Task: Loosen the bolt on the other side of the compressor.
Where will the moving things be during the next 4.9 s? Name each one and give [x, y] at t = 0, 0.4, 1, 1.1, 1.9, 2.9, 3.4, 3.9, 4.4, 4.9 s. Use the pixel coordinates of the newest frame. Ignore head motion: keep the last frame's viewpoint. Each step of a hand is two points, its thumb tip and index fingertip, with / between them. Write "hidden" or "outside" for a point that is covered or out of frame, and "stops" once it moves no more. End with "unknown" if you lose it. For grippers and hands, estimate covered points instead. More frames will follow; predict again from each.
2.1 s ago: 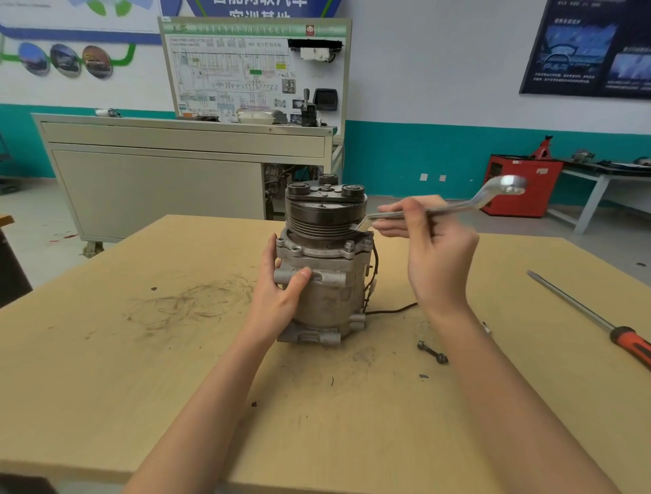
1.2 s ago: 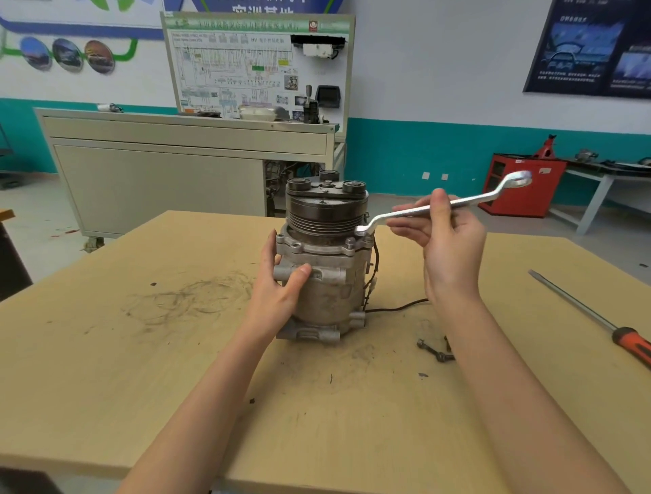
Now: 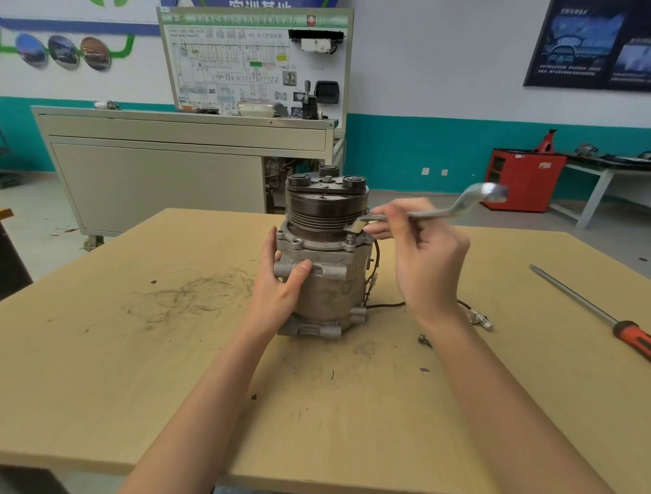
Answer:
silver offset ring wrench: [419, 215] [417, 245] [426, 216] [414, 226] [448, 206] [429, 210] [405, 256] [400, 210] [398, 242] [404, 206]
right hand: [389, 202]/[377, 208] [391, 221]/[371, 230] [401, 202]/[385, 211] [384, 213]/[375, 215] [426, 190]/[400, 202] [404, 192]/[383, 203] [376, 234]/[367, 229] [405, 196]/[386, 207] [367, 230]/[367, 225] [404, 191]/[390, 204]

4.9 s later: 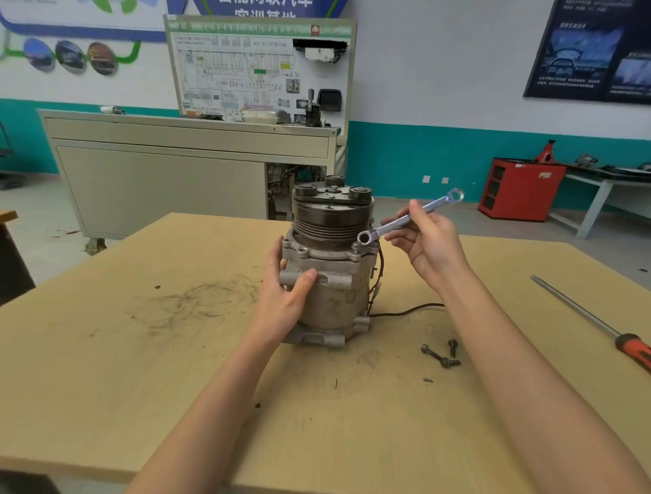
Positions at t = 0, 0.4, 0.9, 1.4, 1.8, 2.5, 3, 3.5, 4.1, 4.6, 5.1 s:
silver offset ring wrench: [409, 217] [419, 244] [394, 276] [409, 226] [442, 199] [439, 237] [433, 209] [420, 284] [432, 203] [377, 272] [437, 254]
right hand: [409, 202]/[395, 215] [384, 238]/[372, 229] [364, 269]/[365, 247] [408, 220]/[406, 212] [418, 191]/[403, 198] [405, 220]/[393, 225] [405, 201]/[392, 211] [380, 263]/[377, 256] [429, 192]/[408, 201] [355, 264]/[358, 242] [408, 238]/[386, 239]

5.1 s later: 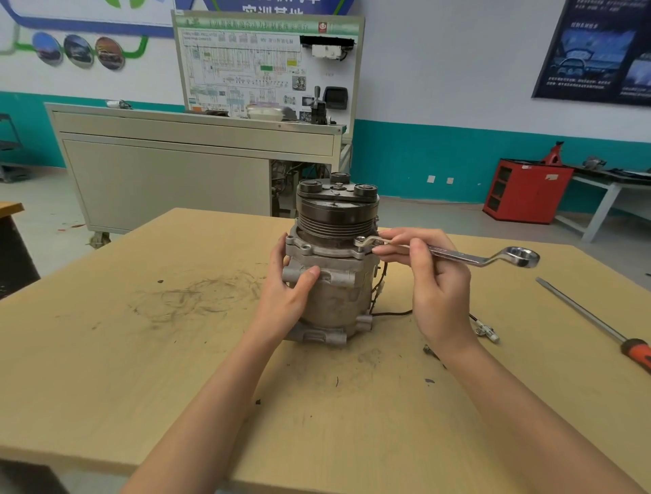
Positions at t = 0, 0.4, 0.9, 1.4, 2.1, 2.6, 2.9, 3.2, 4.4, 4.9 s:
silver offset ring wrench: [444, 254] [407, 217] [393, 250] [394, 263] [411, 220] [416, 215] [376, 267] [422, 224] [399, 216] [390, 235]
right hand: [415, 236]/[392, 237] [409, 207]/[402, 206] [368, 236]/[367, 230] [367, 249]/[370, 236] [410, 214]/[407, 211] [386, 212]/[378, 212] [354, 256]/[360, 242] [417, 217]/[409, 215] [400, 208]/[392, 205] [360, 226]/[370, 227]

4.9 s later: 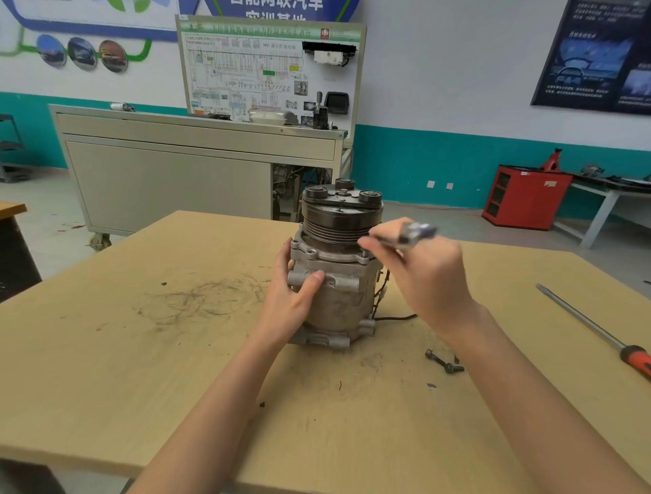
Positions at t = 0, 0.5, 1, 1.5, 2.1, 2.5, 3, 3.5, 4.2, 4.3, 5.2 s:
silver offset ring wrench: [395, 241] [449, 231] [455, 187] [395, 270] [448, 205] [392, 252] [436, 230] [453, 201] [366, 288] [368, 287] [389, 235]
right hand: [365, 232]/[374, 233] [420, 218]/[404, 224] [426, 177]/[415, 192] [366, 254]/[370, 248] [443, 190]/[418, 203] [365, 245]/[372, 239] [417, 220]/[403, 225] [423, 194]/[407, 204] [348, 263]/[360, 253] [349, 264]/[358, 252] [360, 243]/[363, 241]

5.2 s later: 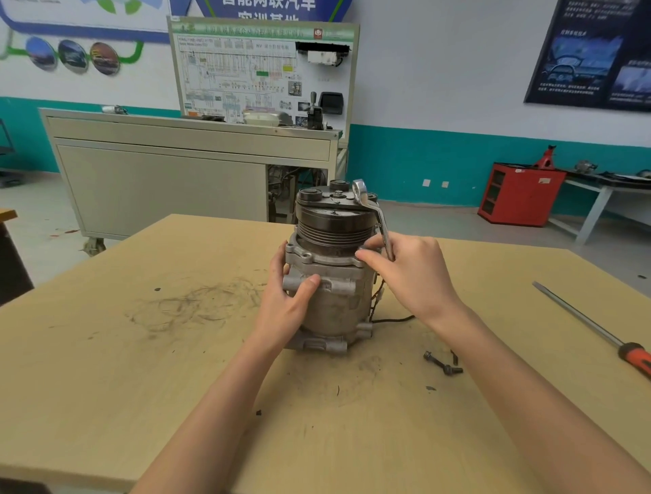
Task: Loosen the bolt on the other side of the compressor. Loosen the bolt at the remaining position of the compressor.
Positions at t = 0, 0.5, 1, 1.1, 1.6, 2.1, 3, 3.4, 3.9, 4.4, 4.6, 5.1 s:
silver offset ring wrench: [386, 236] [454, 263] [452, 314] [448, 318] [439, 325] [446, 322] [384, 289] [412, 287] [414, 222] [450, 217] [434, 226] [447, 262]
dark steel bolt: [359, 254] [432, 286] [448, 339] [444, 342] [444, 349] [440, 346] hidden hidden [441, 353] stops
left hand: [313, 274]/[289, 242] [315, 272]/[288, 239] [375, 282]/[298, 205] [380, 282]/[295, 208] [334, 286]/[290, 196] [331, 286]/[271, 214] [332, 284]/[269, 215] [335, 285]/[271, 216] [343, 282]/[266, 215] stops
right hand: [356, 246]/[359, 243] [424, 270]/[428, 277] [442, 322]/[450, 325] [441, 325]/[447, 328] [435, 331]/[440, 333] [427, 326]/[448, 332] [361, 274]/[364, 251] [377, 263]/[365, 263] [413, 213]/[399, 219] [449, 200]/[421, 214] [395, 214]/[384, 222] [413, 235]/[393, 245]

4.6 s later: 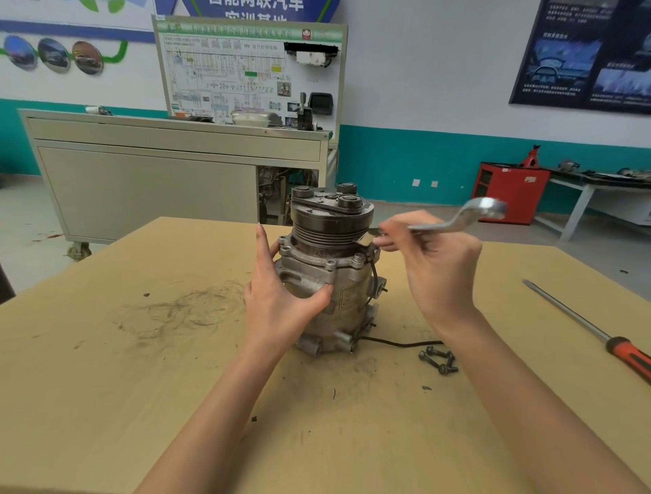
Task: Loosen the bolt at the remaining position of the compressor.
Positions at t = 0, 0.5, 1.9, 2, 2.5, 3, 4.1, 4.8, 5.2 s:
silver offset ring wrench: [427, 227] [441, 262] [310, 285] [306, 289] [287, 267] [438, 277] [320, 246] [373, 281] [400, 239]
left hand: [337, 283]/[258, 219] [338, 282]/[259, 218] [329, 277]/[253, 218] [342, 273]/[258, 213] [324, 272]/[273, 218] [338, 281]/[261, 220] stops
right hand: [388, 215]/[378, 224] [407, 236]/[387, 247] [325, 265]/[328, 269] [321, 260]/[322, 272] [305, 248]/[308, 263] [414, 262]/[399, 262] [321, 246]/[328, 247] [357, 270]/[352, 263] [403, 233]/[396, 231]

